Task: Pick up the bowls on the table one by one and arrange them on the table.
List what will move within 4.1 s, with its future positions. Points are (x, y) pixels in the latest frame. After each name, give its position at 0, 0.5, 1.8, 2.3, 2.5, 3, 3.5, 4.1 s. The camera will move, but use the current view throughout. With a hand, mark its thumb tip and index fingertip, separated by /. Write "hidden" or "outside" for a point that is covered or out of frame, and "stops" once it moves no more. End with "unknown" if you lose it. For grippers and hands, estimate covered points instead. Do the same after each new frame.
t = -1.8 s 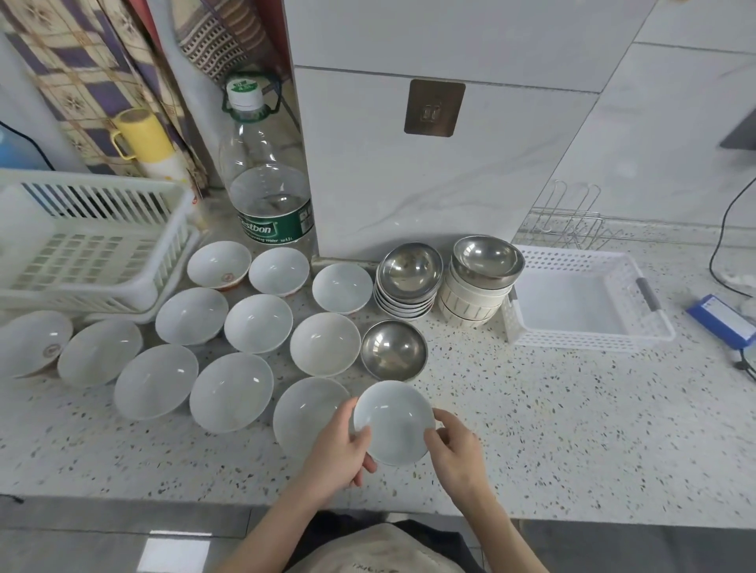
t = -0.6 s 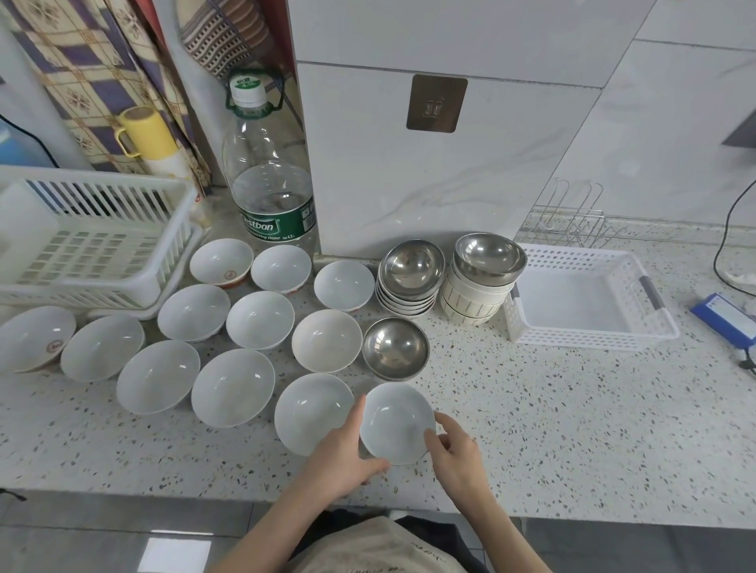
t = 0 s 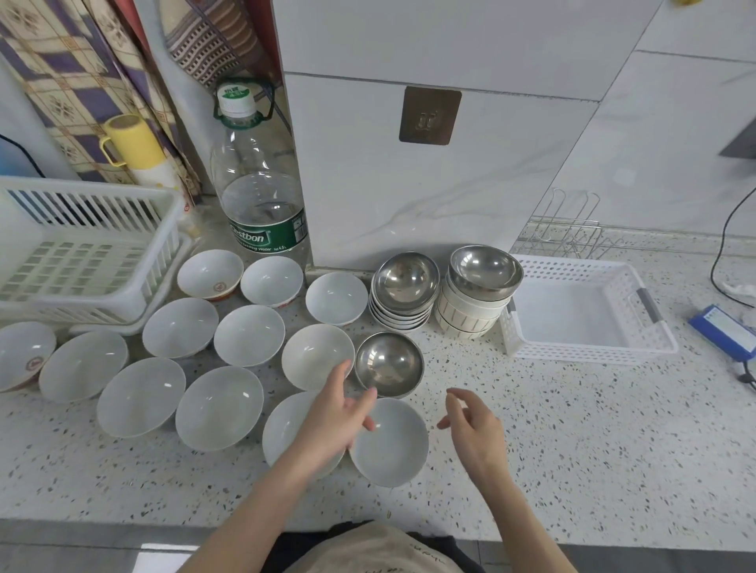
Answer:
stainless steel bowl: (405, 281) (406, 279) (303, 303) (289, 336) (288, 347) (320, 380) (353, 404) (384, 388)
white ceramic bowl: hidden hidden (403, 289) (402, 291) (405, 288) (484, 374) (479, 447) (479, 408)
left hand: (375, 387)/(353, 355) (397, 297)/(369, 286) (288, 324)/(287, 314) (273, 368)/(279, 349) (273, 377)/(272, 357) (302, 404)/(298, 385) (333, 431)/(326, 400) (370, 415)/(356, 392)
right hand: (450, 394)/(442, 389) (451, 352)/(443, 347) (416, 307)/(420, 313) (420, 316)/(428, 298) (429, 309)/(435, 279) (498, 408)/(512, 376) (503, 478)/(518, 445) (508, 430)/(514, 398)

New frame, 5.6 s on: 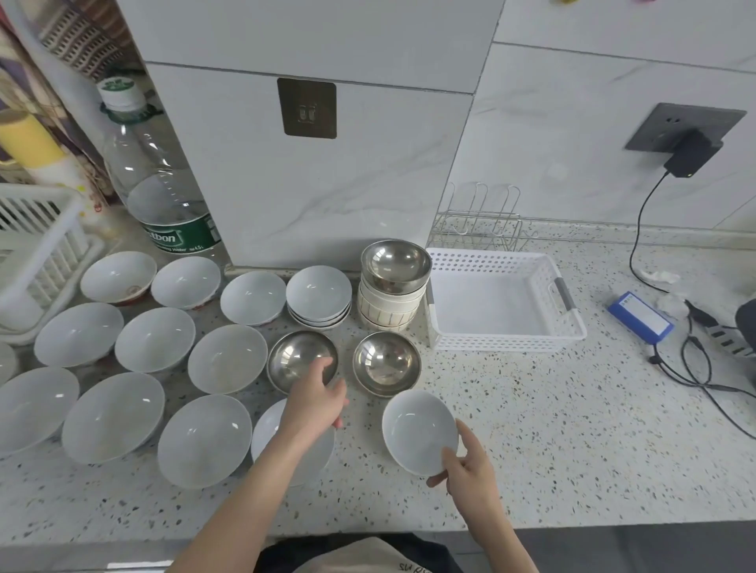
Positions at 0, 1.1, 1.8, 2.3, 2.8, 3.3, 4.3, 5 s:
white ceramic bowl: (419, 432) (375, 440) stops
white bowl with red pattern: (319, 292) (319, 292) (319, 292) (318, 292) (294, 278) (206, 297) (127, 348) (286, 352)
small white ceramic bowl: hidden hidden hidden hidden (327, 297) (316, 294) (303, 296) (465, 378)
left hand: (340, 379)/(330, 354) (292, 390)/(296, 370) (290, 325)/(280, 318) (293, 310)/(295, 282) (277, 312)/(267, 276) (205, 333)/(187, 303) (126, 385)/(106, 350) (276, 390)/(266, 355)
right hand: (447, 451)/(450, 416) (437, 383)/(433, 373) (430, 363)/(419, 353) (410, 346)/(396, 337) (374, 335)/(362, 329) (341, 309)/(343, 320) (337, 330)/(330, 299) (480, 410)/(495, 381)

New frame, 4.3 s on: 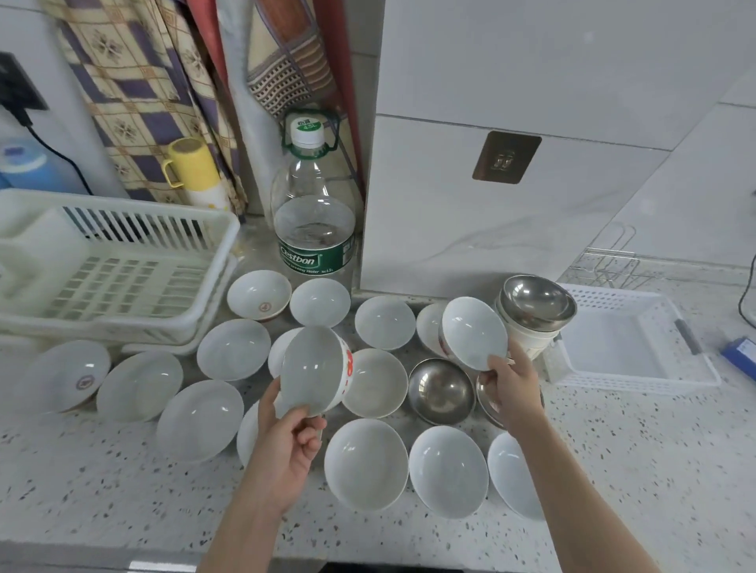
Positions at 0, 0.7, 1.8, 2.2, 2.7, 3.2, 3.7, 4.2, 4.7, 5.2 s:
white bowl with red pattern: (314, 371) (458, 386) (537, 425) (577, 436) (633, 487) (626, 501) (615, 497) stops
small white ceramic bowl: (474, 332) (619, 424) (579, 411) stops
left hand: (311, 407)/(294, 372) (443, 422)/(434, 386) (519, 460)/(508, 421) (551, 468)/(544, 421) (594, 502)/(598, 452) (637, 526)/(601, 457) (633, 545)/(583, 456) (628, 544)/(579, 453) (621, 541)/(563, 450) (624, 541)/(567, 449)
right hand: (492, 364)/(485, 334) (634, 457)/(642, 427) (608, 437)/(601, 402) (629, 423)/(626, 408) (660, 489)/(643, 481) (643, 510)/(637, 492) (637, 512)/(629, 491) (636, 509)/(625, 488) (636, 509)/(625, 489) (634, 498)/(629, 492)

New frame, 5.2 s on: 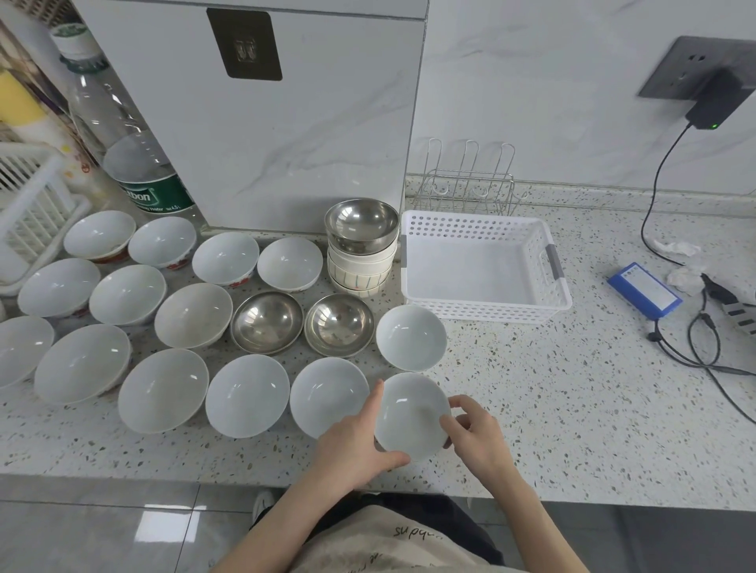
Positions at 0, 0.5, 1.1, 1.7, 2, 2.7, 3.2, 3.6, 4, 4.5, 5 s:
stainless steel bowl: (361, 225) (361, 225) (362, 224) (303, 223) (276, 266) (306, 325) (360, 317) (400, 322) (414, 344) (417, 362) (463, 394)
cream ceramic bowl: hidden hidden hidden (365, 228) (361, 229) (460, 305) (503, 346) (498, 346) (492, 343) stops
left hand: (410, 455)/(380, 373) (339, 284)/(336, 285) (337, 230)/(328, 210) (288, 245)/(280, 233) (261, 289)/(255, 280) (286, 344)/(284, 323) (344, 337)/(334, 315) (382, 348)/(370, 322) (391, 369)/(378, 337) (391, 386)/(381, 352) (429, 404)/(424, 366)
right hand: (441, 417)/(438, 411) (455, 325)/(444, 329) (433, 258)/(421, 262) (386, 238)/(394, 237) (395, 244)/(393, 238) (480, 355)/(478, 338) (520, 383)/(527, 364) (520, 377)/(519, 352) (514, 368)/(510, 345) (507, 362)/(506, 342) (535, 365)/(526, 366)

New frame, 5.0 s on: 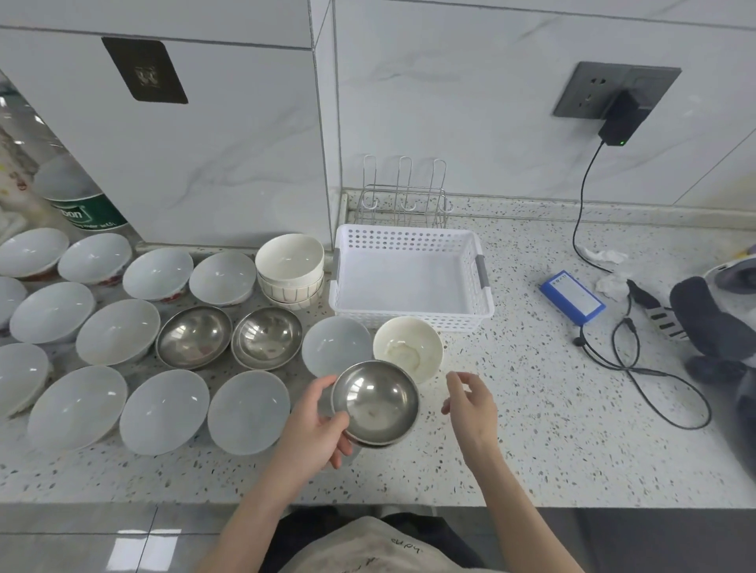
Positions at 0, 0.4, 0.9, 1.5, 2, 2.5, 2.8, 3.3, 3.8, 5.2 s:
stainless steel bowl: (374, 403) (412, 431) (415, 429) (412, 428) stops
cream bowl with green print: (289, 259) (289, 259) (289, 259) (289, 259) (289, 259) (289, 259) (291, 258) (295, 262) (266, 252) (236, 303)
pale yellow bowl with dark lines: hidden hidden hidden hidden hidden hidden hidden hidden (294, 278) (393, 271)
left hand: (343, 414)/(340, 376) (390, 434)/(382, 396) (425, 472)/(385, 391) (414, 469)/(368, 389) (359, 406)/(332, 368) (272, 304)/(254, 296) (271, 256)/(264, 259) (262, 266)/(274, 255) (232, 270)/(241, 246) (224, 329)/(223, 313)
right hand: (451, 372)/(446, 373) (449, 421)/(443, 416) (444, 423)/(444, 408) (443, 419)/(439, 406) (452, 384)/(444, 375) (388, 313)/(380, 306) (354, 303)/(346, 298) (360, 326)/(353, 324) (319, 304)/(319, 300) (409, 311)/(407, 295)

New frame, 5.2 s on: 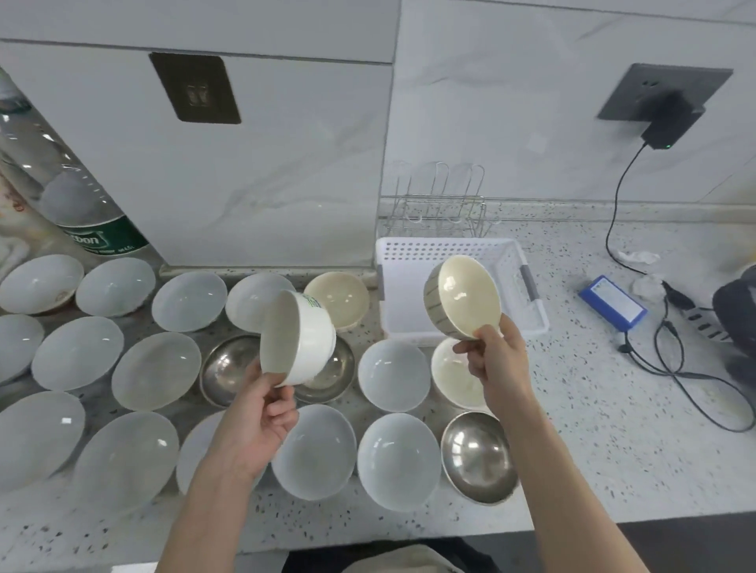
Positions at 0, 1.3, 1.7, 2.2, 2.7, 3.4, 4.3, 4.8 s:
cream bowl with green print: (297, 338) (468, 400) (471, 408) (488, 410) (604, 441) (599, 456) (585, 453) (587, 455)
pale yellow bowl with dark lines: (463, 297) (543, 372) stops
left hand: (288, 369)/(285, 351) (448, 431)/(444, 415) (449, 439)/(443, 421) (462, 444)/(452, 413) (540, 451)/(548, 406) (589, 481)/(537, 406) (572, 486)/(531, 404) (561, 468)/(517, 400)
right hand: (479, 336)/(473, 318) (566, 393)/(556, 359) (562, 391)/(551, 357) (558, 380)/(550, 362) (631, 409)/(594, 414) (603, 455)/(607, 465) (589, 456)/(571, 439) (584, 434)/(577, 444)

